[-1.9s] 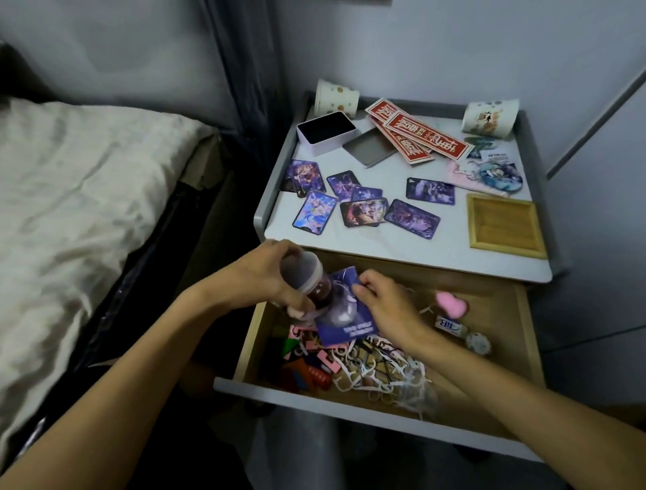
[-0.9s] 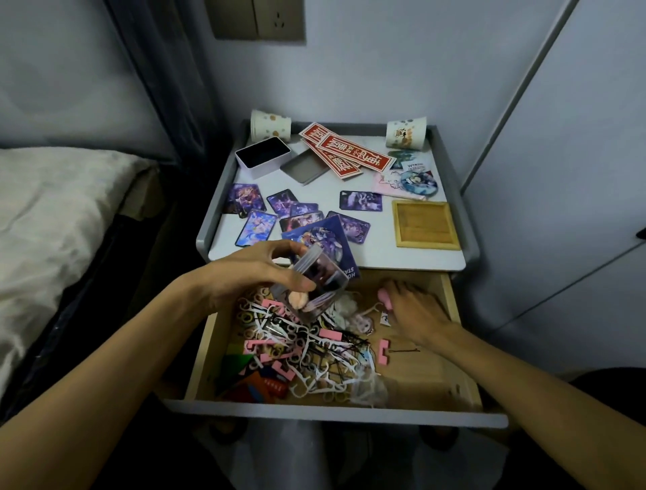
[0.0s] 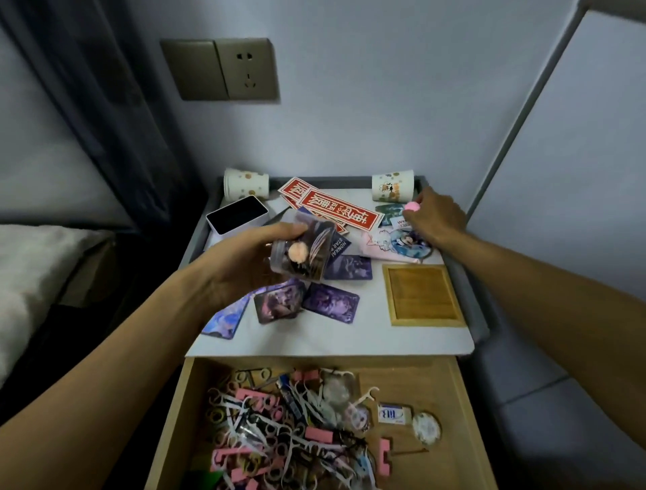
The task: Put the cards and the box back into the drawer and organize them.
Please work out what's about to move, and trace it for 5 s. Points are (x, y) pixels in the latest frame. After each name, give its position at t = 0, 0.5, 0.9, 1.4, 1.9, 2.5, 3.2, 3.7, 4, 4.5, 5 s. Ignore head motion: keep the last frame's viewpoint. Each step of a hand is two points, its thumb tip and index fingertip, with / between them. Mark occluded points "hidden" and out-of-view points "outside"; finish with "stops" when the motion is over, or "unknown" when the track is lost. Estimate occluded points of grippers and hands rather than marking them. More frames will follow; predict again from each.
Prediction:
clear plastic jar with lid: (303, 250) (314, 246) (313, 225) (310, 230) (354, 223) (393, 221) (397, 222) (391, 221) stops
large dark blue printed card: (331, 242) (340, 232) (343, 214) (353, 202) stops
pink heart-shaped sponge: (412, 208) (413, 209) (427, 215) stops
pile of small hooks, clips and hair ties: (288, 434) (288, 434) (288, 434) (288, 434) (288, 434) (288, 434) (288, 434) (295, 461) (298, 462) (315, 470) (319, 478)
left hand: (306, 236)/(312, 235) (316, 232)/(325, 235) (316, 214)/(323, 216) (324, 231)/(298, 204) (349, 238)/(322, 194) (334, 271)/(334, 248) (274, 300)/(272, 289) (172, 383)/(161, 395) (173, 377)/(179, 384) (178, 374)/(176, 385) (195, 372)/(183, 377)
right hand: (402, 209)/(415, 200) (399, 206)/(407, 197) (351, 211)/(352, 218) (369, 213)/(370, 205) (356, 208)/(358, 211) (401, 196)/(397, 202) (367, 258)/(365, 234) (224, 427)/(221, 393) (223, 416)/(217, 396) (274, 427)/(270, 407) (235, 447)/(237, 438)

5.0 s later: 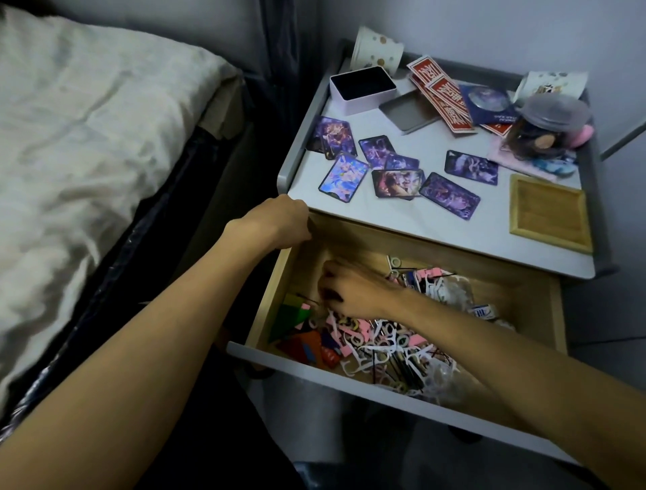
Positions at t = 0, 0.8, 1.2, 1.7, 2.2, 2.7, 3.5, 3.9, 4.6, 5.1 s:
pile of small hooks, clips and hair ties: (394, 343) (406, 341) (426, 345) (435, 351) (432, 328) (432, 328) (429, 335) (429, 356) (427, 349) (434, 356)
pink plastic clip: hidden (306, 308) (306, 308) (306, 308) (310, 311) (315, 314) (307, 308) (307, 308) (306, 307) (358, 340)
left hand: (306, 228)/(296, 227) (317, 233)/(298, 228) (318, 232)/(300, 234) (319, 232)/(300, 234) stops
right hand: (327, 299)/(327, 294) (349, 317)/(344, 318) (367, 294)/(368, 282) (403, 306)/(405, 306) (315, 312)/(302, 278) (331, 308)/(325, 299) (319, 330)/(316, 321) (355, 342)/(354, 337) (325, 309)/(307, 289) (353, 353)/(348, 329)

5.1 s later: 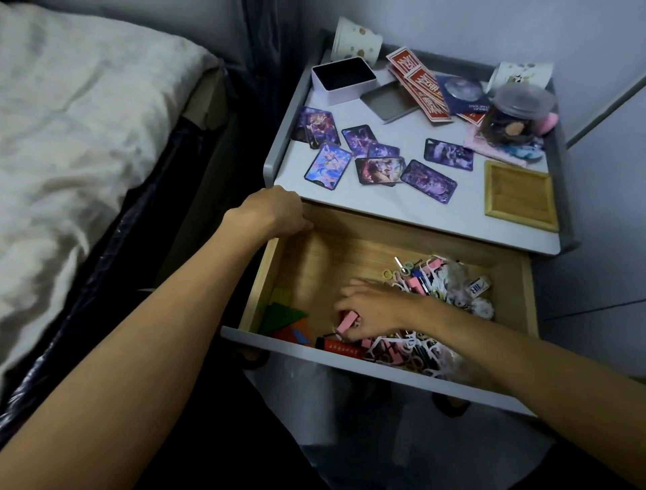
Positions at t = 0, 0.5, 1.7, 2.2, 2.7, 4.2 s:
white rectangular tin box: (344, 80) (344, 80) (349, 117) (337, 115) (326, 113) (394, 209)
purple character card: (428, 181) (428, 181) (428, 181) (424, 179) (396, 173) (437, 157)
pile of small hooks, clips and hair ties: (419, 333) (415, 318) stops
left hand: (311, 220)/(289, 223) (331, 160)/(322, 177) (335, 96)/(348, 108) (335, 113)/(338, 104) (324, 109)/(323, 103) (422, 165)/(419, 179)
right hand: (343, 334)/(337, 313) (401, 178)/(390, 175) (369, 127)/(368, 120) (417, 195)/(437, 168) (390, 185)/(388, 144) (437, 177)/(437, 171)

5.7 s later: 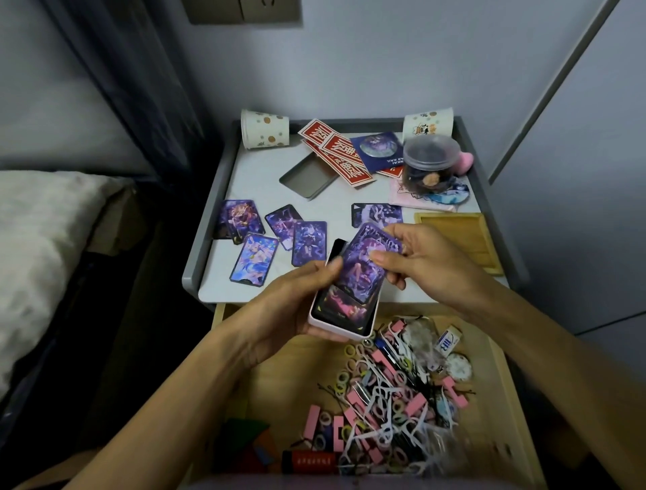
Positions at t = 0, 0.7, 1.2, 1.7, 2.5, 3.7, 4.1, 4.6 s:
white rectangular tin box: (346, 301) (350, 300) (350, 289) (235, 224) (210, 217) (256, 240) (339, 282) (351, 292)
purple character card: (366, 261) (365, 272) (353, 285) (229, 217) (197, 211) (249, 237) hidden hidden
dark card with pink character art: (343, 305) (341, 278) hidden hidden hidden hidden hidden hidden
purple card with white figure: (376, 214) (376, 214) (376, 214) (367, 224) (340, 260) (363, 260) (383, 254) (371, 267)
blue-violet character card: (309, 243) (309, 243) (309, 243) (309, 243) (309, 243) (323, 254) (349, 268) (343, 287)
left hand: (342, 266)/(357, 273) (358, 306)/(359, 277) (357, 289)/(356, 273) (240, 222)/(248, 216) (217, 214)/(222, 211) (255, 241)/(256, 232) (335, 264)/(343, 254) (347, 279)/(350, 269)
right hand: (368, 254)/(364, 246) (367, 263)/(366, 243) (361, 259)/(356, 243) (343, 254)/(350, 224) (346, 275)/(326, 255) (348, 254)/(355, 227) (372, 243)/(373, 227) (358, 257)/(365, 237)

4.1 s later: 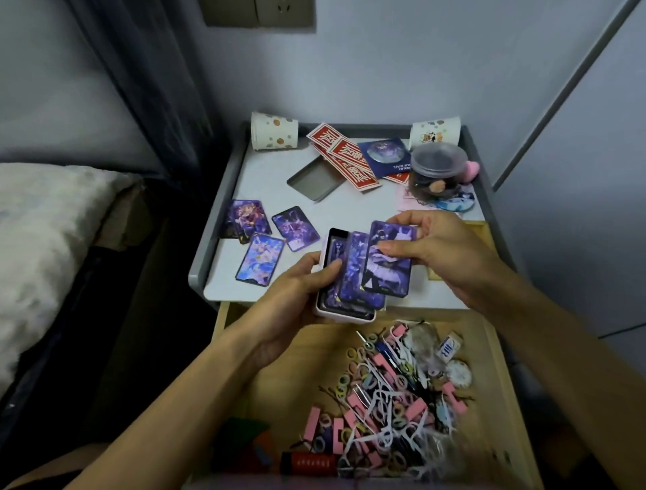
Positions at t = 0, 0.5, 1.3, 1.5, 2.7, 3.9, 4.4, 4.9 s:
white rectangular tin box: (345, 285) (357, 295) (348, 285) (308, 255) (163, 207) (305, 270) (322, 283) (334, 294)
purple card with white figure: (389, 259) (377, 271) (346, 281) (305, 251) (153, 201) (298, 246) (312, 259) (327, 268)
blue-violet character card: (356, 271) (349, 290) hidden hidden hidden hidden hidden hidden
violet card with pink figure: (296, 228) (296, 228) (296, 228) (296, 228) (282, 275) (366, 286) (384, 282) (377, 317)
light blue character card: (260, 260) (260, 260) (260, 260) (260, 260) (260, 260) (327, 269) (335, 273) (352, 272)
left hand: (342, 266)/(350, 257) (354, 282)/(357, 272) (345, 283)/(346, 272) (306, 256)/(310, 248) (167, 204)/(178, 198) (304, 264)/(308, 256) (323, 278)/(324, 271) (342, 289)/(338, 279)
right hand: (379, 247)/(380, 232) (365, 261)/(372, 241) (352, 266)/(349, 246) (356, 250)/(346, 228) (266, 256)/(265, 235) (348, 265)/(350, 250) (370, 252)/(379, 251) (349, 296)/(359, 276)

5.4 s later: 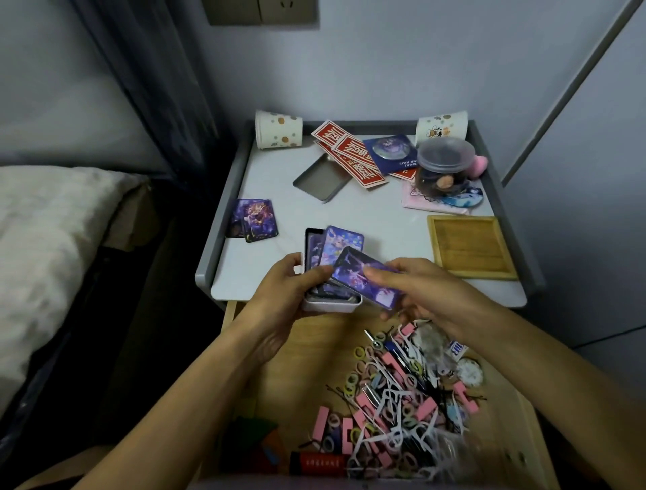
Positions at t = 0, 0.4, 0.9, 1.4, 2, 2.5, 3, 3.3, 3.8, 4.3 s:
white rectangular tin box: (332, 273) (335, 275) (347, 286) (357, 292) (339, 272) (142, 220) (170, 215) (180, 213) (182, 214) (197, 214)
violet card with pink figure: (367, 278) (381, 242) (364, 273) (360, 287) (338, 266) (136, 212) (164, 208) (173, 206) (176, 207) (190, 207)
light blue character card: (341, 247) (344, 261) (343, 269) hidden hidden hidden hidden hidden hidden hidden
purple card with orange-pink figure: (259, 219) (259, 219) (259, 219) (259, 219) (259, 219) (243, 213) (267, 262) (254, 273) stops
dark purple character card: (236, 218) (236, 218) (236, 218) (236, 218) (236, 218) (233, 219) (278, 253) (281, 254) (290, 232) (314, 252)
left hand: (331, 269)/(327, 264) (336, 273)/(335, 262) (348, 277)/(348, 269) (356, 283)/(357, 278) (337, 267)/(338, 262) (138, 215)/(158, 210) (164, 211)/(186, 209) (173, 209)/(192, 208) (176, 211)/(194, 208) (190, 210)/(206, 209)
right hand: (362, 273)/(367, 278) (400, 221)/(389, 221) (371, 248)/(377, 251) (364, 262)/(371, 260) (359, 238)/(361, 233) (239, 243)/(238, 218) (289, 274)/(285, 241) (275, 281)/(286, 224) (283, 220)/(280, 206) (298, 233)/(291, 231)

